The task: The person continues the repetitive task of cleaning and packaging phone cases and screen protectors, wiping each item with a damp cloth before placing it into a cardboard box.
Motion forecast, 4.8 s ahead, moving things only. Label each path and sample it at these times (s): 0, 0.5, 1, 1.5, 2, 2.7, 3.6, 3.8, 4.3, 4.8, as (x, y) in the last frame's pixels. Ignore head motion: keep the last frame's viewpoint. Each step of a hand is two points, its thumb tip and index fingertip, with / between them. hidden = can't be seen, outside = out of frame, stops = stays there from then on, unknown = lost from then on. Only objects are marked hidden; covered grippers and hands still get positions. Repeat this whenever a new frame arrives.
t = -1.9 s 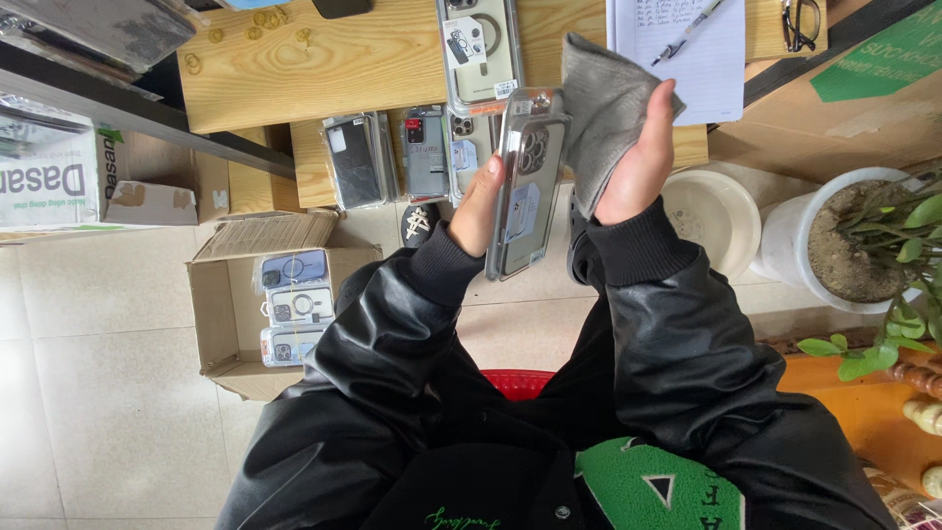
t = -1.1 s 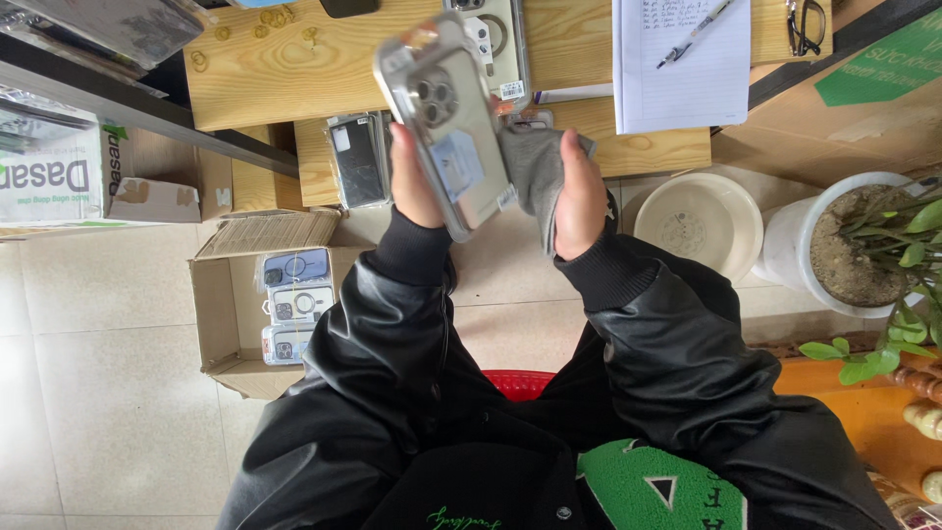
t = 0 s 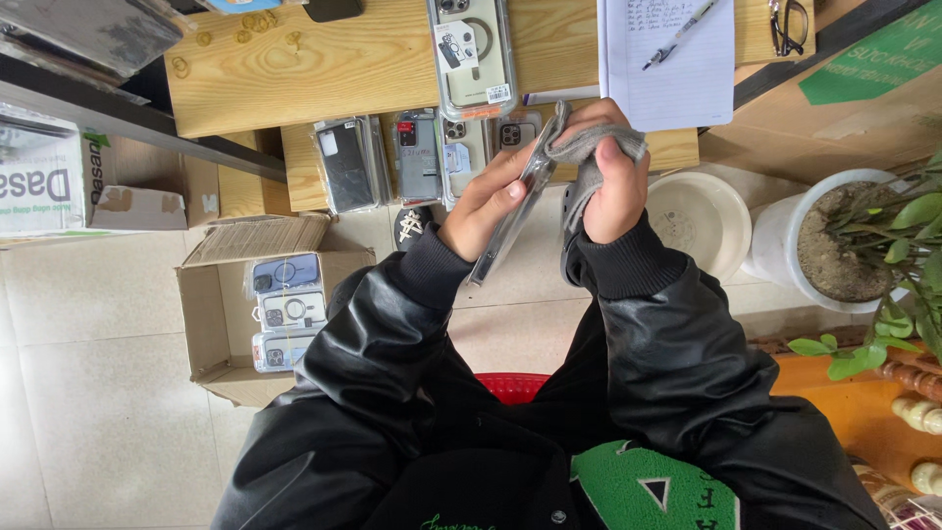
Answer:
clear blister pack with phone case: (518, 194) (513, 195) (521, 199) (513, 198) (516, 205) (513, 196) (503, 218) (513, 210) (522, 212) (518, 193)
grey cleaning cloth: (592, 155) (593, 141) (590, 150) (579, 142) (571, 151) (580, 141) (553, 161) (562, 136) (575, 130) (582, 121)
left hand: (523, 188)/(545, 138) (519, 180)/(536, 130) (527, 198)/(547, 146) (512, 201)/(535, 148) (528, 194)/(547, 153) (515, 226)/(530, 151) (527, 211)/(534, 181) (525, 231)/(542, 159) (530, 208)/(544, 150) (483, 188)/(527, 150)
right hand: (610, 144)/(556, 153) (626, 120)/(581, 132) (596, 143)/(564, 155) (583, 120)/(564, 139) (601, 147)/(563, 149) (601, 106)/(566, 130) (594, 181)/(527, 141) (601, 128)/(539, 103) (615, 163)/(526, 116) (628, 105)/(573, 67)

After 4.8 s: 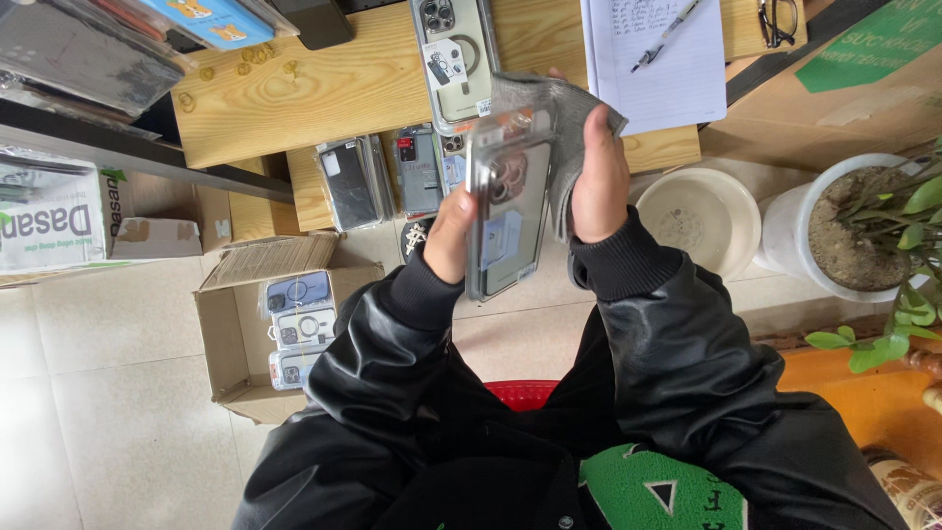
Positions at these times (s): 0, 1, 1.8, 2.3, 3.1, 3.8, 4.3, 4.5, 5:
clear blister pack with phone case: (508, 203) (443, 160) (396, 138) (418, 137) (360, 136) (353, 149) (330, 159) (319, 159) (375, 135)
grey cleaning cloth: (564, 130) (520, 170) (532, 152) (512, 171) (484, 196) (495, 184) (470, 235) (467, 242) (463, 202)
left hand: (471, 201)/(515, 160) (380, 146)/(420, 146) (335, 135)/(377, 110) (358, 140)/(387, 103) (314, 168)/(342, 96) (336, 186)/(343, 111) (353, 204)/(327, 130) (388, 179)/(326, 153) (362, 122)/(372, 125)
right hand: (606, 112)/(552, 78) (531, 175)/(498, 129) (596, 125)/(558, 106) (519, 167)/(487, 137) (503, 197)/(494, 191) (533, 154)/(488, 140) (485, 209)/(453, 202) (486, 226)/(463, 222) (460, 285)/(436, 229)

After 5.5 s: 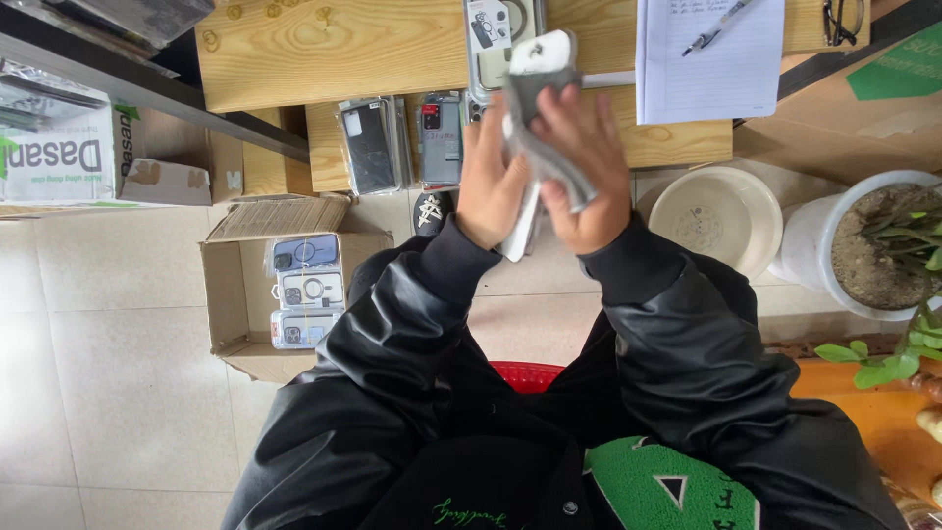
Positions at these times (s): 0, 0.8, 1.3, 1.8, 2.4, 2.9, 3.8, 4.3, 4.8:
clear blister pack with phone case: (530, 147) (484, 110) (559, 172) (568, 150) (557, 177) (539, 181) (486, 127) (421, 106) (544, 194)
grey cleaning cloth: (545, 130) (471, 214) (616, 107) (642, 91) (625, 81) (567, 96) (499, 172) (521, 185) (552, 127)
white SULADA backing card: (530, 147) (471, 104) (559, 172) (568, 150) (557, 177) (539, 181) (486, 119) (421, 106) (544, 201)
left hand: (530, 151)/(515, 97) (471, 108)/(464, 79) (581, 190)/(547, 115) (552, 172)/(516, 99) (538, 187)/(550, 124) (522, 147)/(553, 117) (417, 103)/(494, 78) (355, 81)/(411, 58) (526, 144)/(559, 121)
right hand: (548, 185)/(538, 128) (494, 288)/(458, 231) (640, 148)/(620, 76) (696, 93)/(663, 56) (623, 109)/(612, 64) (538, 166)/(554, 92) (477, 261)/(445, 195) (562, 192)/(567, 161) (544, 187)/(546, 90)

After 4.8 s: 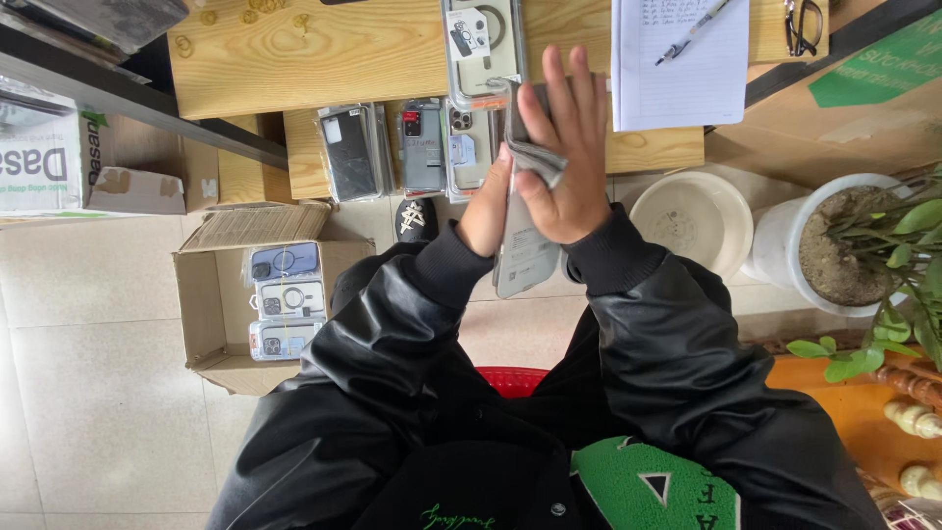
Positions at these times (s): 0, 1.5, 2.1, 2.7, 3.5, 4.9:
clear blister pack with phone case: (525, 199) (492, 159) (503, 186) (431, 125) (453, 140) (527, 193)
grey cleaning cloth: (533, 132) (578, 102) (521, 128) (457, 194) (564, 131) hidden
white SULADA backing card: (525, 206) (492, 159) (501, 194) (431, 121) (453, 140) (527, 190)
left hand: (508, 150)/(539, 127) (442, 119)/(513, 115) (499, 160)/(486, 113) (366, 91)/(415, 74) (387, 105)/(436, 77) (526, 156)/(538, 130)
right hand: (526, 192)/(526, 96) (592, 157)/(559, 71) (487, 212)/(475, 135) (443, 271)/(411, 224) (616, 94)/(588, 86) (545, 136)/(559, 105)

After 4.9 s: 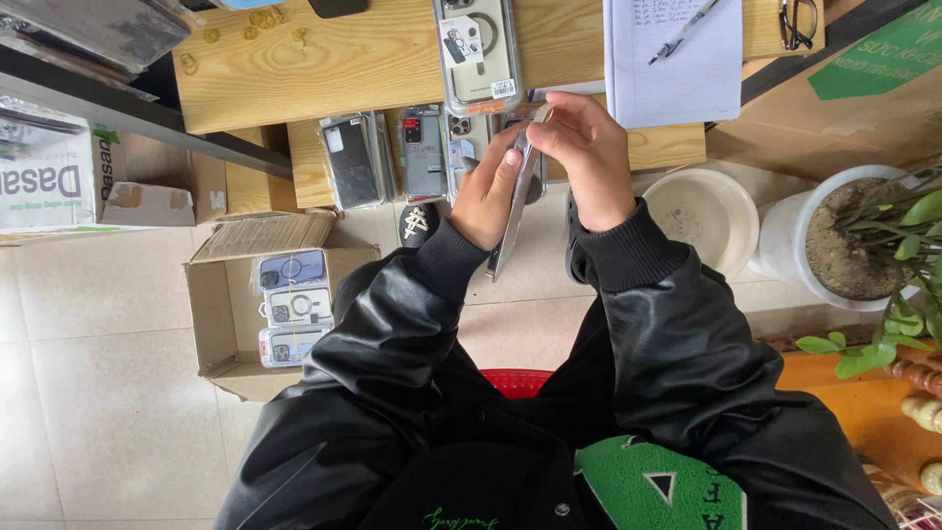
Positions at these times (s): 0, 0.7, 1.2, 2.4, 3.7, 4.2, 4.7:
clear blister pack with phone case: (518, 194) (536, 222) (529, 214) (537, 247) (518, 260) (504, 256) (499, 202)
grey cleaning cloth: hidden (571, 248) (589, 250) (599, 265) (586, 273) (584, 244) (552, 229)
white SULADA backing card: (518, 191) (707, 101) (649, 128) (603, 106) (586, 119) (532, 156) (502, 191)
left hand: (515, 157)/(528, 131) (524, 167)/(558, 162) (506, 157)/(559, 164) (519, 164)/(597, 181) (516, 173)/(547, 171) (472, 138)/(563, 159) (456, 129)/(522, 127)
right hand: (533, 138)/(546, 106) (841, 33)/(763, 24) (764, 55)/(669, 1) (668, 45)/(672, 8) (641, 57)/(642, 43) (568, 97)/(570, 63) (522, 146)/(529, 120)

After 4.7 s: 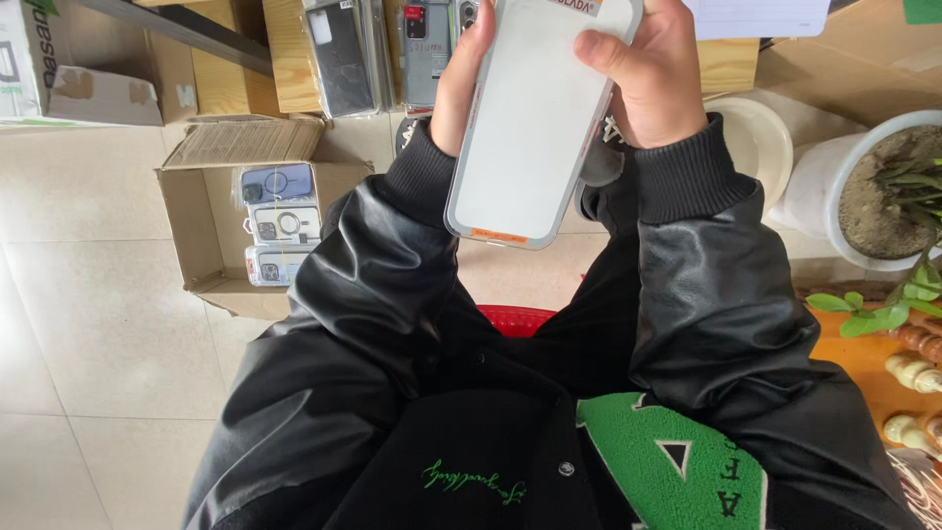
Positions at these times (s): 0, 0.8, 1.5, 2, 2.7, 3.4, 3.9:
clear blister pack with phone case: (536, 121) (546, 123) (382, 38) (454, 53) (543, 120) (398, 31) (534, 99)
grey cleaning cloth: (601, 162) (606, 149) (511, 46) (581, 59) (543, 12) (433, 149) outside
white SULADA backing card: (539, 106) (550, 119) (382, 38) (454, 53) (543, 129) (394, 20) (532, 104)
left hand: (488, 10)/(578, 13) (517, 76)/(574, 57) (261, 8)/outside outside (538, 70)/(536, 10) outside (487, 32)/outside
right hand: (572, 44)/(584, 6) (597, 41)/outside (573, 17)/(527, 62) (587, 48)/(581, 32) (528, 107)/outside (432, 231)/(397, 164) (559, 69)/outside

